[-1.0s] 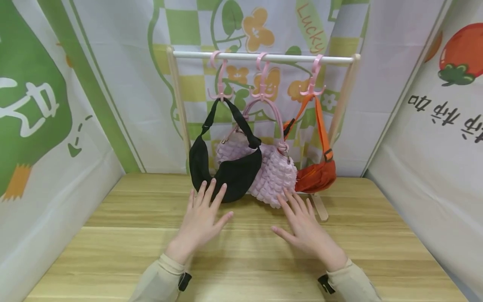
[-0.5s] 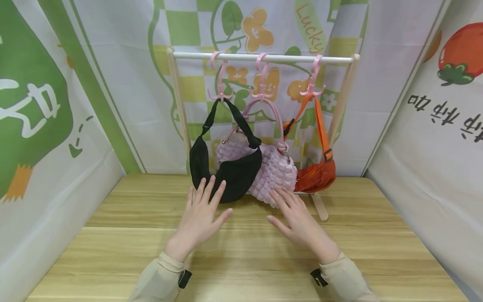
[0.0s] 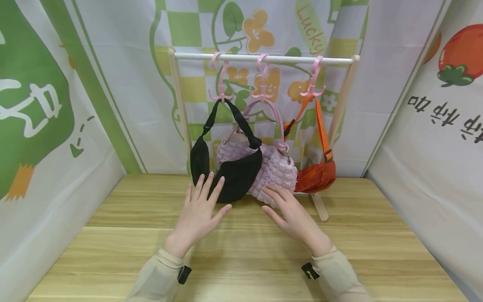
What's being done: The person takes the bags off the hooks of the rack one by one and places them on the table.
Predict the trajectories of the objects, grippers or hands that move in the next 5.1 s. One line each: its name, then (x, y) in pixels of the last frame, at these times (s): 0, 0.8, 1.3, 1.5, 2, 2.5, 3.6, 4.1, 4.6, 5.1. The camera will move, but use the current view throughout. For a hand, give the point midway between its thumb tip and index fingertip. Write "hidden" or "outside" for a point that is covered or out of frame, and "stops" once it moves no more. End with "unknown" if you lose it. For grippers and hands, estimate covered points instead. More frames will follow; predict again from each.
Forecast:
left hand: (221, 191) (221, 181) (220, 176) unknown
right hand: (255, 197) (256, 183) (253, 175) (252, 172) (251, 164) (251, 157) (248, 142) (247, 139) (247, 134) (247, 127)

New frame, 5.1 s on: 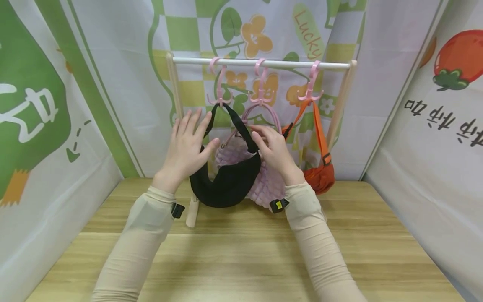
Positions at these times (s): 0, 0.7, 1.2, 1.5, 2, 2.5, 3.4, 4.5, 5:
right hand: (245, 131) (241, 126) (240, 124) (239, 123) (236, 121) (232, 118) (231, 122) stops

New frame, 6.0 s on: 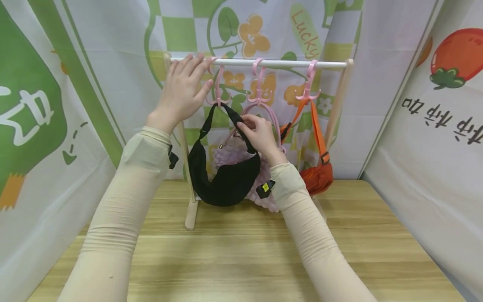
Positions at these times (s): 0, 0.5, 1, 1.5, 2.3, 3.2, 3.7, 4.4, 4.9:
right hand: (232, 122) (232, 122) (232, 122) (233, 121) (233, 121) (233, 121) (233, 121) (233, 116) (233, 110)

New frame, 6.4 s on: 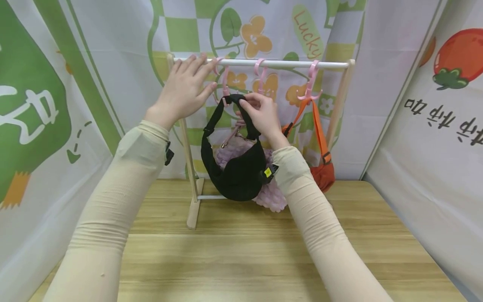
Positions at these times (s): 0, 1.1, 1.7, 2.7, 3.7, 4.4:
black crescent bag: (237, 178) (236, 176) (236, 174) (238, 175) (247, 183) (250, 189)
right hand: (233, 101) (231, 94) (232, 91) (235, 91) (239, 102) (241, 111)

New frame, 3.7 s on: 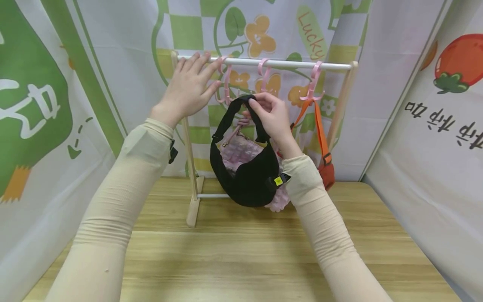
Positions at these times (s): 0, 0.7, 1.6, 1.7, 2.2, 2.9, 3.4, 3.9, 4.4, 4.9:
black crescent bag: (248, 183) (251, 189) (256, 196) (256, 197) (257, 201) (257, 204) (259, 207) stops
right hand: (241, 101) (243, 111) (248, 123) (248, 123) (249, 127) (251, 130) (253, 132) (255, 134) (259, 137) (262, 140)

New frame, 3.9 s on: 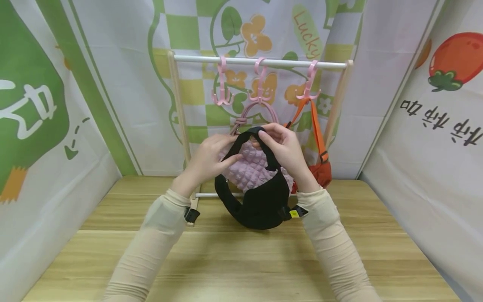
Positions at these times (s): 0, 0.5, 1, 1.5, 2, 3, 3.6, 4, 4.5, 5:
black crescent bag: (257, 206) (257, 207) (254, 208) (247, 210) (244, 211) (241, 211) (240, 213) (239, 216) stops
left hand: (234, 148) (231, 153) (228, 151) (223, 151) (217, 152) (209, 153) (206, 154) (206, 156) (203, 157) (200, 157)
right hand: (251, 133) (256, 136) (259, 138) (260, 141) (263, 145) (267, 155) (271, 157) (272, 162) (275, 163) (273, 166)

